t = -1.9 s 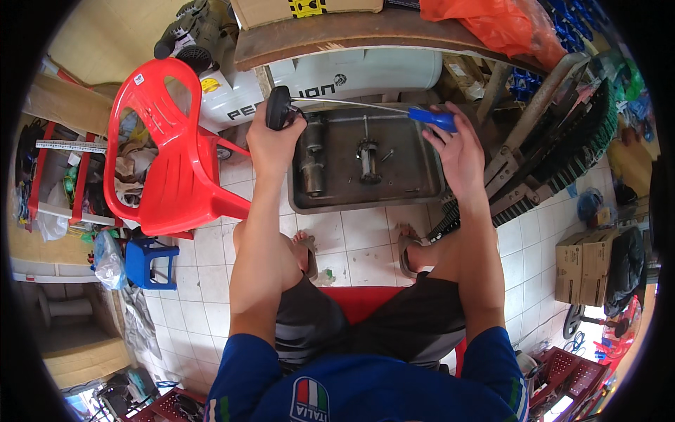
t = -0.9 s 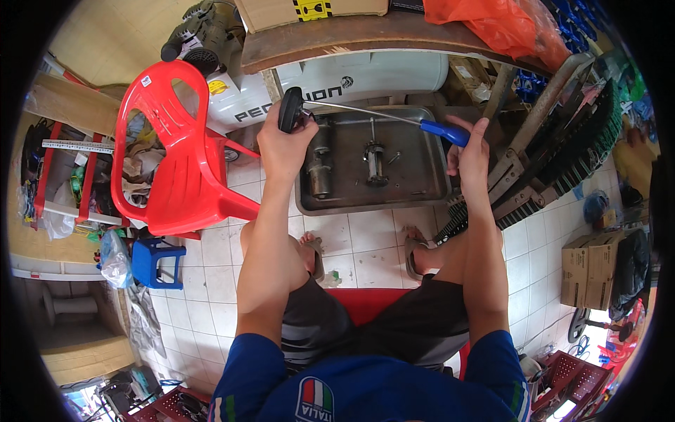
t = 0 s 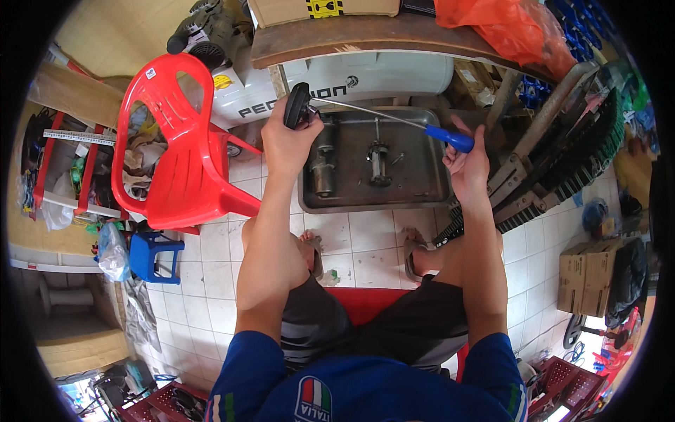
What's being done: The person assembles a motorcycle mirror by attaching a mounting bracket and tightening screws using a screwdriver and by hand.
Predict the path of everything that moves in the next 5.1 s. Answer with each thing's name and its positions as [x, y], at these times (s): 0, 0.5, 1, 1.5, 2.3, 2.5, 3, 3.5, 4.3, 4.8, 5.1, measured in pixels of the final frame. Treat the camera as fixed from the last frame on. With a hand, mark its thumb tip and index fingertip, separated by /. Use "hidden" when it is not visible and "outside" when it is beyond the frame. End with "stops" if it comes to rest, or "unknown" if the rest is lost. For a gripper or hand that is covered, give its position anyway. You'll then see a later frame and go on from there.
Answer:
black motorcycle mirror with purple bracket: [298, 107] [298, 107] [292, 107] [298, 108] [292, 106] [295, 105] [303, 107] [316, 115] [321, 120] [322, 121] [329, 126]
left hand: [315, 118]/[298, 98] [315, 118]/[297, 99] [310, 116]/[293, 99] [316, 116]/[301, 102] [312, 114]/[297, 101] [314, 114]/[301, 103] [321, 114]/[312, 102] [306, 99]/[314, 101] [314, 104]/[319, 108] [312, 103]/[318, 107] [308, 100]/[328, 110]
right hand: [482, 127]/[450, 121] [461, 126]/[452, 137] [464, 122]/[440, 122] [472, 125]/[464, 109] [458, 128]/[455, 113] [461, 124]/[455, 113] [465, 124]/[469, 115] [463, 129]/[463, 115] [475, 130]/[481, 122] [474, 140]/[483, 135] [480, 132]/[483, 127]

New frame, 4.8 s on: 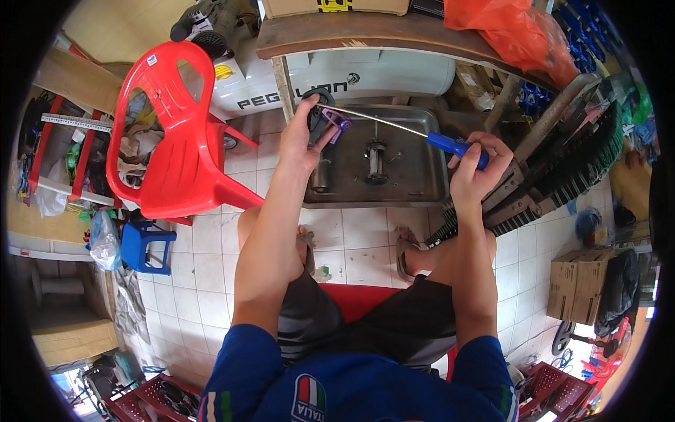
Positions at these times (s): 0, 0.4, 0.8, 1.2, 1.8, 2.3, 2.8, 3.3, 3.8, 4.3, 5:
black motorcycle mirror with purple bracket: [322, 116] [329, 120] [324, 116] [325, 118] [336, 118] [363, 126] [383, 130] stops
long blue-handled screwdriver: [411, 131] [412, 119] [425, 132] [425, 132] [409, 153] [402, 156] stops
left hand: [313, 97]/[319, 101] [309, 94]/[329, 105] [317, 98]/[321, 103] [318, 98]/[323, 103] [313, 94]/[336, 107] [349, 103]/[363, 118] [385, 124]/[379, 124] stops
right hand: [474, 142]/[483, 137] [479, 135]/[483, 130] [469, 135]/[470, 136] [466, 138]/[459, 142] [431, 182]/[439, 166] [397, 134]/[396, 130] [399, 129]/[397, 128] [396, 132]/[393, 134] [395, 134]/[394, 133] [396, 134]/[395, 132] [397, 132]/[393, 138]

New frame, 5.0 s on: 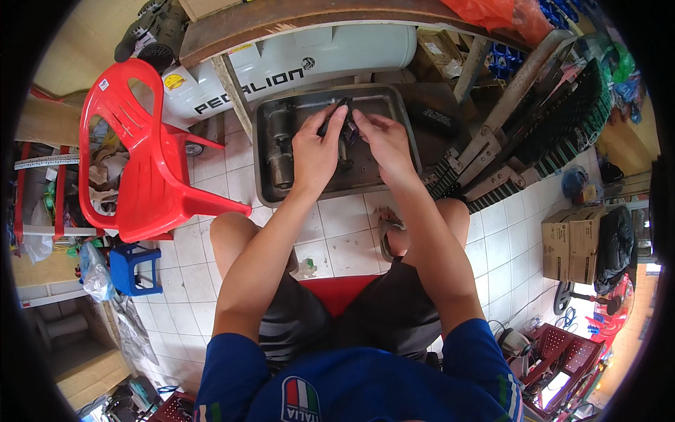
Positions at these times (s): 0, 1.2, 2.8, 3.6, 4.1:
black motorcycle mirror with purple bracket: [344, 116] [328, 120] [307, 113] [313, 115] [323, 116]
left hand: [342, 111]/[336, 110] [314, 97]/[328, 107] [298, 81]/[309, 85] [298, 97]/[314, 103] [310, 100]/[324, 110]
right hand: [356, 113]/[354, 120] [343, 112]/[347, 103] [338, 104]/[339, 97] [325, 107]/[332, 107] [337, 116]/[336, 107]

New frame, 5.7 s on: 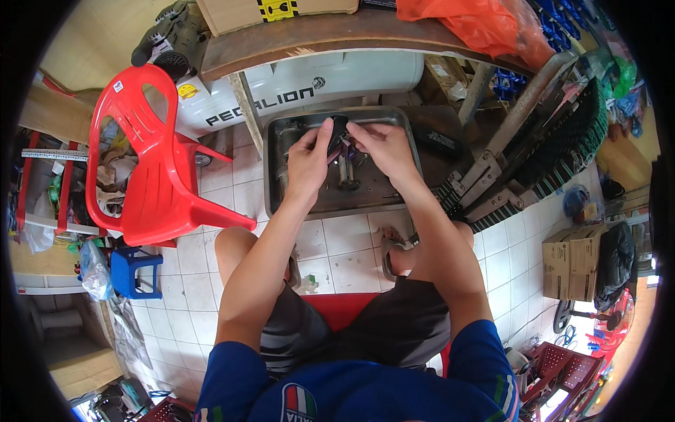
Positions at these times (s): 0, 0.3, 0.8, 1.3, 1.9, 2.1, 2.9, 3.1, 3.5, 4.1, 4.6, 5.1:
black motorcycle mirror with purple bracket: [339, 135] [340, 137] [339, 138] [338, 135] [339, 134] [339, 135] [336, 133] [333, 132] [331, 132] [329, 131] [313, 129] [288, 121]
small metal screw: hidden hidden hidden hidden hidden hidden [346, 128] [346, 127] [352, 119] [367, 111] [359, 113] hidden
left hand: [328, 123]/[335, 132] [333, 123]/[336, 131] [330, 124]/[337, 132] [328, 123]/[337, 130] [329, 121]/[339, 130] [327, 120]/[340, 131] [324, 119]/[338, 128] [318, 117]/[334, 126] [308, 112]/[333, 119] [302, 109]/[331, 118] [284, 107]/[312, 112] [260, 106]/[286, 110]
right hand: [352, 129]/[352, 132] [351, 135]/[353, 133] [350, 139]/[350, 130] [349, 133]/[351, 132] [352, 138]/[353, 129] [353, 138]/[354, 129] [352, 134]/[354, 127] [353, 132]/[356, 125] [359, 123]/[357, 117] [375, 115]/[367, 114] [365, 120]/[360, 115] [332, 162]/[333, 158]

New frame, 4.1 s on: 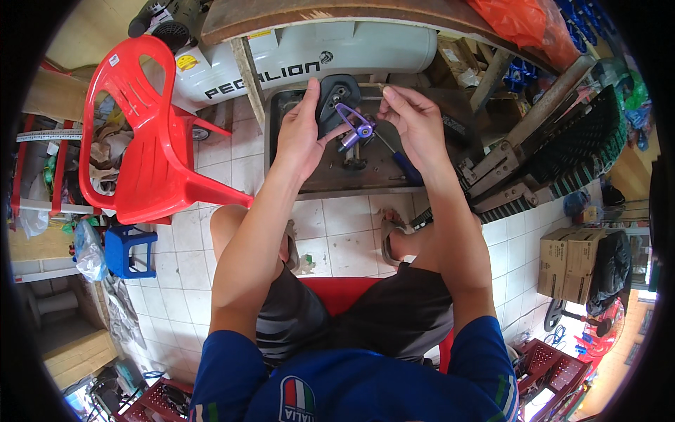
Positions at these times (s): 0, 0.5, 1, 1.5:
black motorcycle mirror with purple bracket: [339, 105] [321, 102] [294, 93] [294, 93]
left hand: [311, 80]/[341, 92] [291, 78]/[321, 85] [264, 76]/[292, 82] [266, 77]/[292, 82]
right hand: [390, 92]/[381, 90] [379, 97]/[373, 91] [337, 140]/[339, 135] [338, 152]/[338, 147]

